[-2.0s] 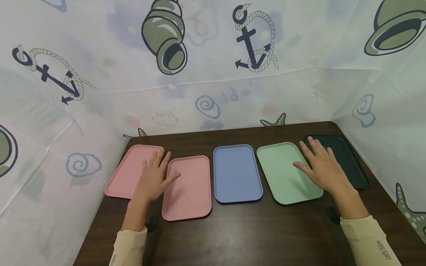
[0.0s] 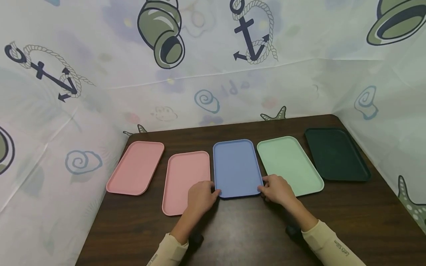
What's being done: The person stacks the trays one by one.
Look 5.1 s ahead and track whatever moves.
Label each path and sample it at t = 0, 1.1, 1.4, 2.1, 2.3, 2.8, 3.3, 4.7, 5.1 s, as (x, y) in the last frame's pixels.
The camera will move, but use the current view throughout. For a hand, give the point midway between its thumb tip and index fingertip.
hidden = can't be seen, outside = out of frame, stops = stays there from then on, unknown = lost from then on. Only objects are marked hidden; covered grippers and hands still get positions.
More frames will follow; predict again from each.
blue tray: (236, 168) (233, 153) (232, 154) (230, 163) (229, 164) (226, 158) stops
left hand: (212, 189) (208, 176) (207, 177) (207, 177) (206, 177) (222, 187) (253, 198) (266, 188) (260, 186)
right hand: (254, 183) (247, 172) (247, 174) (246, 173) (246, 173) (252, 177) (304, 185) (312, 185) (307, 190)

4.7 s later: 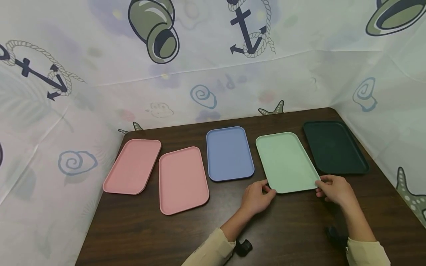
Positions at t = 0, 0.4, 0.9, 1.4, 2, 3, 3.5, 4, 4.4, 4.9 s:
light green tray: (286, 162) (284, 164) (275, 166) (246, 172) (230, 171) (230, 160) (230, 155) stops
left hand: (266, 185) (259, 183) (248, 189) (222, 199) (205, 195) (204, 182) (205, 176) (204, 174) stops
right hand: (312, 180) (308, 186) (297, 190) (267, 195) (250, 192) (248, 179) (248, 174) (247, 170) stops

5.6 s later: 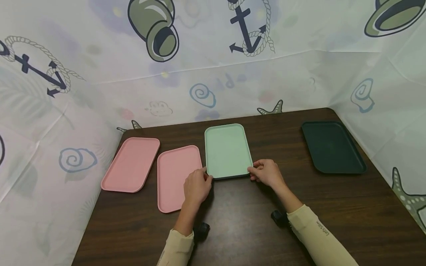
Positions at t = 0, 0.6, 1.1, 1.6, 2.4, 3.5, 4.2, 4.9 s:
pink tray: (180, 178) (180, 178) (180, 178) (180, 178) (181, 178) (181, 180) (184, 176) (199, 164)
left hand: (204, 172) (200, 176) (167, 187) (146, 203) (152, 205) (157, 209) (161, 204) (175, 191)
right hand: (245, 168) (246, 166) (235, 181) (211, 190) (199, 192) (201, 191) (206, 186) (221, 177)

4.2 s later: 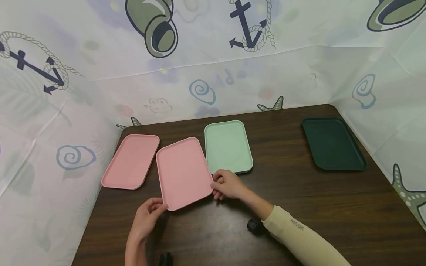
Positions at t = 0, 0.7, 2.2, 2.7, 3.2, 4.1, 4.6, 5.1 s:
pink tray: (184, 173) (200, 161) (231, 142) (229, 143) stops
left hand: (161, 202) (175, 188) (203, 163) (203, 164) stops
right hand: (207, 183) (222, 174) (249, 160) stops

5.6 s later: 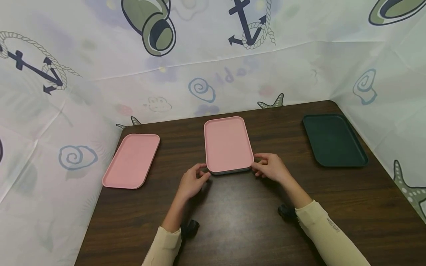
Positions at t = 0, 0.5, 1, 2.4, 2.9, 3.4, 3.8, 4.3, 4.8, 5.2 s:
dark green tray: (334, 140) (334, 140) (334, 140) (335, 140) (334, 141) (335, 145) (336, 148) (335, 146) (325, 144) (312, 145)
left hand: (203, 169) (208, 164) (262, 185) (312, 162) (311, 162) (311, 163) (308, 162) (305, 162) (294, 163) (283, 169)
right hand: (248, 160) (277, 162) (321, 164) (360, 159) (359, 162) (363, 167) (361, 171) (358, 170) (349, 171) (339, 173)

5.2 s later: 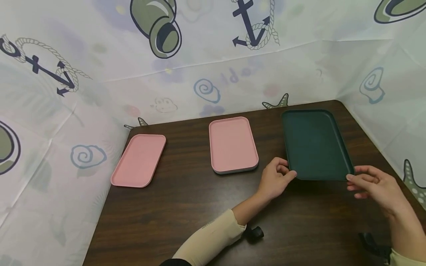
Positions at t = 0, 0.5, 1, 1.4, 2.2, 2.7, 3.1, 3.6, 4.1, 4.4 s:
dark green tray: (316, 144) (289, 150) (257, 164) (240, 173) (234, 164) (233, 152) (233, 147) (233, 145) stops
left hand: (287, 169) (264, 178) (235, 194) (216, 202) (208, 188) (208, 176) (209, 168) (209, 163) stops
right hand: (344, 173) (320, 174) (289, 183) (268, 194) (257, 185) (254, 172) (253, 164) (253, 160) stops

